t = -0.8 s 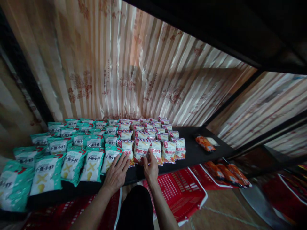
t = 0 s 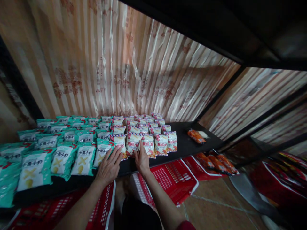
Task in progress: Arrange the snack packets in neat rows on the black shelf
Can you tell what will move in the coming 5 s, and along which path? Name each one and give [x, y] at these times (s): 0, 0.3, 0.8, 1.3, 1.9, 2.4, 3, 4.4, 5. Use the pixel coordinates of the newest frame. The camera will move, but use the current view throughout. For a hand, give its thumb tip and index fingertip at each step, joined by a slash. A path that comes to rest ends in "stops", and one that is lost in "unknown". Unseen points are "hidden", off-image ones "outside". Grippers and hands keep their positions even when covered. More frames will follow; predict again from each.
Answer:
left hand: [119, 163]/[123, 154] [119, 164]/[124, 154] [119, 163]/[125, 154] [135, 159]/[140, 150] [137, 159]/[139, 150] [137, 159]/[140, 149] stops
right hand: [135, 151]/[139, 141] [138, 151]/[139, 139] [138, 152]/[139, 142] [143, 153]/[139, 142] [146, 145]/[141, 146] [141, 129]/[138, 127] [138, 126]/[137, 128] [131, 120]/[129, 121] [128, 120]/[127, 121]

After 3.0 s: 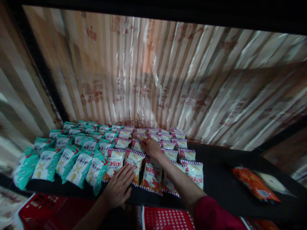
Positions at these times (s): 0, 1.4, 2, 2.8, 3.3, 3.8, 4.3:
right hand: [143, 143]/[142, 145] [139, 134]/[138, 134] [137, 133]/[136, 134] [141, 130]/[141, 128] [140, 129]/[141, 129] unknown

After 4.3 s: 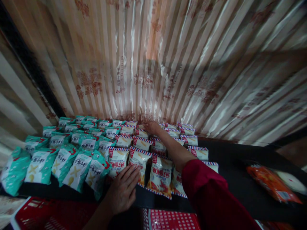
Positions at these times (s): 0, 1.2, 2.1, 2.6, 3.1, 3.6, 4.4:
left hand: [133, 188]/[142, 175] [135, 191]/[145, 179] [99, 211]/[98, 196] [141, 218]/[146, 197] [145, 212]/[150, 196] [145, 213]/[149, 198] [152, 209]/[160, 197]
right hand: [144, 125]/[145, 126] outside/[180, 216] [173, 217]/[167, 200] [166, 200]/[161, 186] [162, 196]/[155, 186] [170, 195]/[161, 181] [168, 194]/[160, 181]

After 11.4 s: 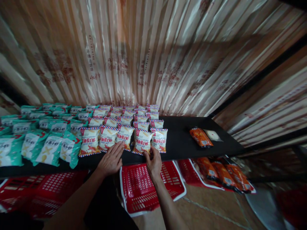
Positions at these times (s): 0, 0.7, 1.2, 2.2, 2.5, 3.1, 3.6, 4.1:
left hand: [122, 159]/[125, 148] [122, 159]/[126, 149] [123, 160]/[130, 151] [137, 162]/[143, 153] [137, 162]/[142, 153] [136, 162]/[141, 154] [136, 162]/[141, 153] [136, 162]/[142, 152]
right hand: [146, 152]/[149, 146] [145, 152]/[147, 147] [147, 153]/[147, 147] [148, 146]/[152, 138] [146, 142]/[151, 134] [143, 140]/[149, 132] [143, 138]/[147, 131] [145, 133]/[146, 127]

